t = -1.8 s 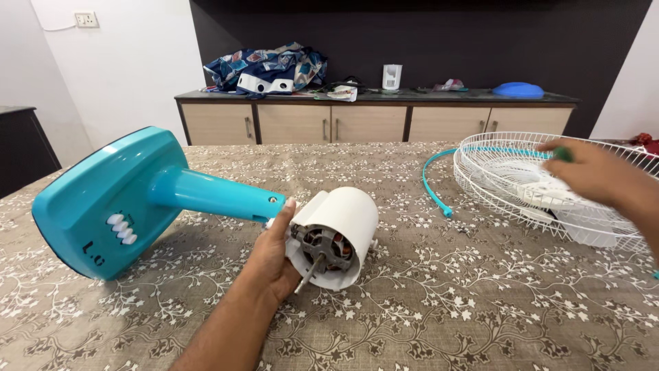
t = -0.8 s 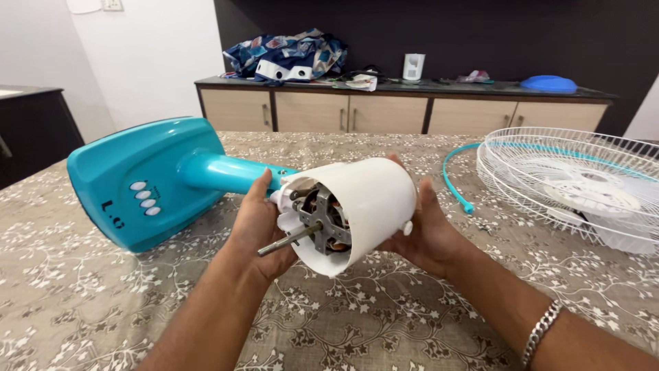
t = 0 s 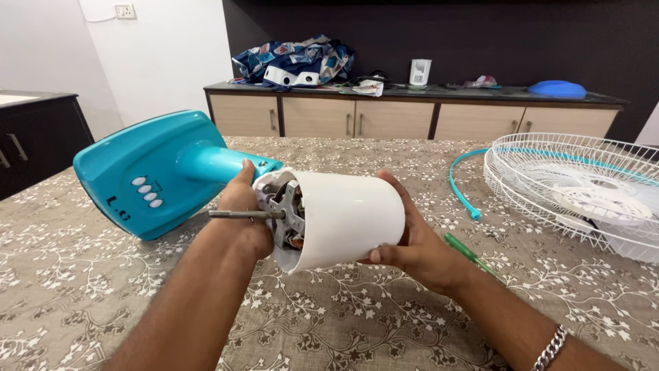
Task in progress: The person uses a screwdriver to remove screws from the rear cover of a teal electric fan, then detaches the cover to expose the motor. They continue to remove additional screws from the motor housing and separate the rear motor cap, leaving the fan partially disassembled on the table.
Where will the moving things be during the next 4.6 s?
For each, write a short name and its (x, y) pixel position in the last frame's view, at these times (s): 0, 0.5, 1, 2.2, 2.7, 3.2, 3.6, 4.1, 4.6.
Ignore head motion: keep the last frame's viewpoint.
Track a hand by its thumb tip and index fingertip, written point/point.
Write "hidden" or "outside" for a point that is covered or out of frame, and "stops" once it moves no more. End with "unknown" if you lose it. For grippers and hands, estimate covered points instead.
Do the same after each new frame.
teal electric fan body with motor: (206, 168) (201, 168) (204, 164) (214, 171) (219, 178) (220, 177) (213, 179) (185, 201) (177, 207)
white rear motor cover: (342, 218) (360, 206) (413, 192) hidden hidden outside outside stops
green screwdriver: (470, 255) (470, 255) (470, 255) (470, 255) (470, 255) (470, 255) (470, 255) (449, 238) (381, 219)
small white oscillation knob: hidden hidden (379, 230) (395, 245) (395, 246) (395, 246) (394, 244) (386, 230) hidden
left hand: (248, 160)/(290, 175) (250, 163)/(296, 178) (240, 160)/(299, 166) (280, 188)/(331, 187) (286, 194)/(323, 197) (313, 195)/(323, 203) (307, 197)/(325, 204) (285, 199)/(303, 197) (285, 199)/(300, 203)
right hand: (371, 253)/(379, 174) (396, 232)/(396, 169) (449, 205)/(423, 169) unknown

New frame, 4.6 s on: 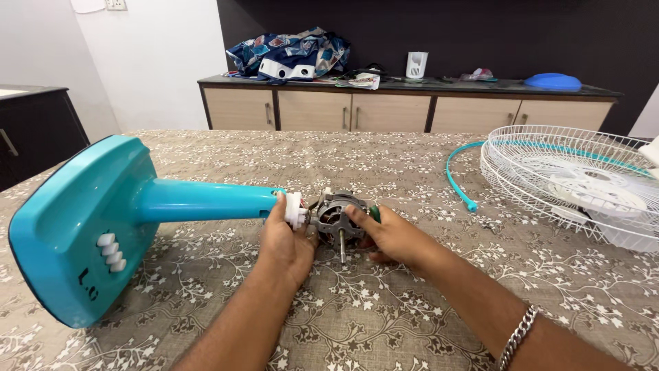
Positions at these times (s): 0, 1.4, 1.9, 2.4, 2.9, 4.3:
teal electric fan body with motor: (168, 203) (181, 200) (184, 185) (181, 172) (206, 159) (203, 158)
green screwdriver: (374, 213) (398, 212) (384, 216) (387, 213) (415, 196) (413, 201)
left hand: (278, 193)/(294, 197) (296, 192)/(315, 198) (288, 195)/(310, 200) (302, 197)/(302, 200) (299, 203)/(311, 194) (298, 196)/(304, 192)
right hand: (349, 206)/(362, 226) (367, 213)/(377, 217) (347, 246)/(365, 220) (348, 243)/(362, 205) (407, 190)/(397, 196) (398, 201)/(394, 214)

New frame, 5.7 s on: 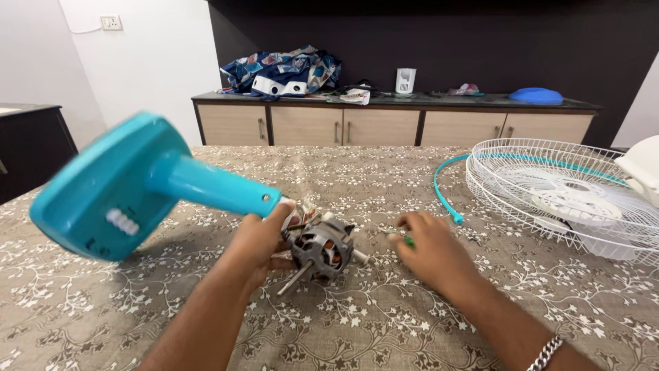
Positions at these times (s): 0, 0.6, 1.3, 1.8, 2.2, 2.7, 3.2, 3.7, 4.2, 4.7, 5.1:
teal electric fan body with motor: (185, 180) (179, 183) (163, 186) stops
small white oscillation knob: (360, 257) (358, 249) (356, 236) (353, 240) stops
left hand: (289, 205)/(285, 214) (299, 192)/(261, 206) (342, 228)/(337, 224) (342, 229)/(336, 224) (350, 231)/(336, 228) (348, 231)/(336, 227) (350, 232)/(334, 216) (359, 216)/(331, 200) (357, 207)/(329, 201) (357, 207)/(329, 204) (357, 207)/(330, 198)
right hand: (388, 237)/(399, 227) (365, 259)/(371, 254) (360, 242)/(366, 239) (358, 243)/(361, 243) (357, 250)/(360, 243) (360, 247)/(363, 250) (365, 239)/(365, 253) (364, 243)/(369, 252) (363, 247)/(367, 254) (359, 244)/(369, 227) (361, 248)/(365, 230)

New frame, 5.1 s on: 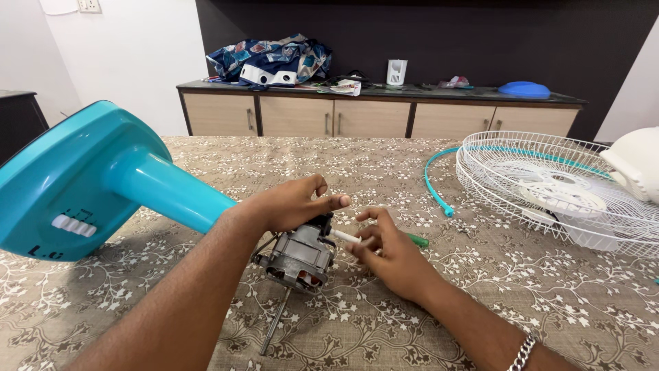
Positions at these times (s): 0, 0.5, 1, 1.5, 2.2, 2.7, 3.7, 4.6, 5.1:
teal electric fan body with motor: (146, 180) (144, 182) (144, 179) (145, 180) (169, 184) (170, 183) (173, 179) (150, 170) (135, 169)
green screwdriver: (416, 240) (416, 240) (416, 240) (416, 240) (416, 240) (416, 240) (391, 237) (373, 228) (352, 227)
small white oscillation knob: (347, 237) (343, 236) (347, 236) (355, 239) (402, 211) (499, 217) (493, 239) stops
left hand: (349, 201)/(321, 192) (349, 203)/(320, 196) (348, 201)/(321, 191) (350, 203)/(321, 201) (352, 213)/(331, 217) (299, 176)/(293, 178) (242, 193)/(249, 204) (215, 192)/(231, 186) (201, 189)/(225, 178)
right hand: (353, 244)/(357, 224) (354, 242)/(357, 242) (358, 234)/(360, 229) (353, 246)/(358, 245) (399, 222)/(400, 215) (495, 224)/(505, 215) (397, 245)/(398, 229) (357, 237)/(368, 251) (329, 221)/(336, 230)

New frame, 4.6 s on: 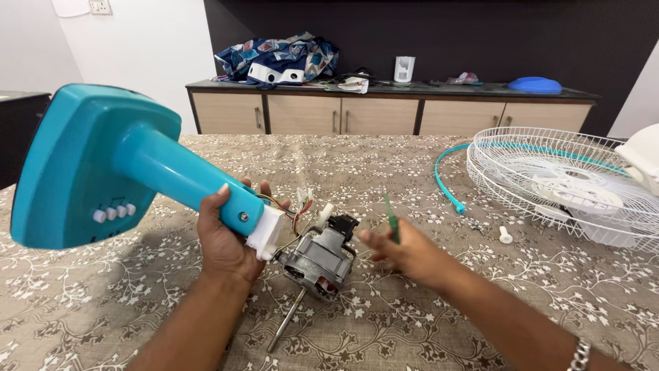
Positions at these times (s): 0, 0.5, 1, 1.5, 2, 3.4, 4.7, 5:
teal electric fan body with motor: (165, 168) (151, 167) (157, 167) (184, 191) (173, 207) (175, 229) (170, 224) (170, 225)
green screwdriver: (393, 222) (374, 219) (391, 146) (386, 223) (396, 210) (409, 198) (368, 200) (364, 201)
left hand: (227, 190)/(242, 185) (214, 187)/(236, 176) (204, 151)/(242, 162) (249, 190)/(252, 193) (249, 198)/(245, 197) (345, 238)/(332, 200) (337, 241)/(331, 209) (340, 245)/(330, 208)
right hand: (367, 235)/(377, 250) (339, 219)/(346, 228) (349, 187)/(384, 162) (358, 244)/(377, 221) (356, 245)/(374, 207) (410, 202)/(391, 215) (363, 193)/(386, 188) (358, 197)/(378, 191)

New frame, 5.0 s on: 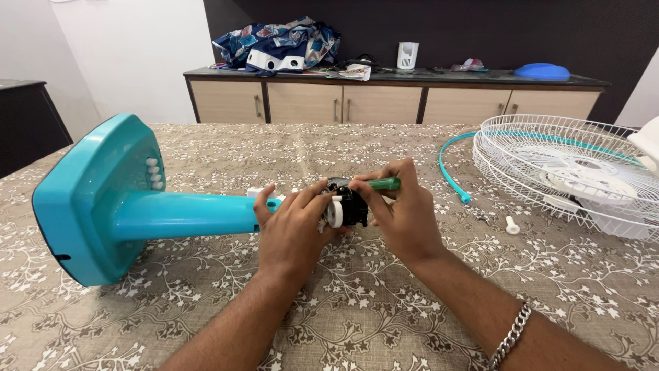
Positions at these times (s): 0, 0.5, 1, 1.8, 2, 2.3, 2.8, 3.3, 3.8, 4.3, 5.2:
green screwdriver: (377, 184) (368, 191) (372, 186) (358, 188) (366, 170) (367, 166) (367, 174) (368, 171) (370, 181) (352, 184) (350, 179)
right hand: (360, 186)/(382, 179) (349, 197)/(369, 183) (356, 189)/(374, 178) (354, 194)/(358, 172) (344, 177)/(350, 142) (349, 171)/(354, 159) (351, 183)/(349, 153) (359, 181)/(349, 139) (375, 164)/(367, 161) (377, 133)/(368, 172) (391, 128)/(383, 181)

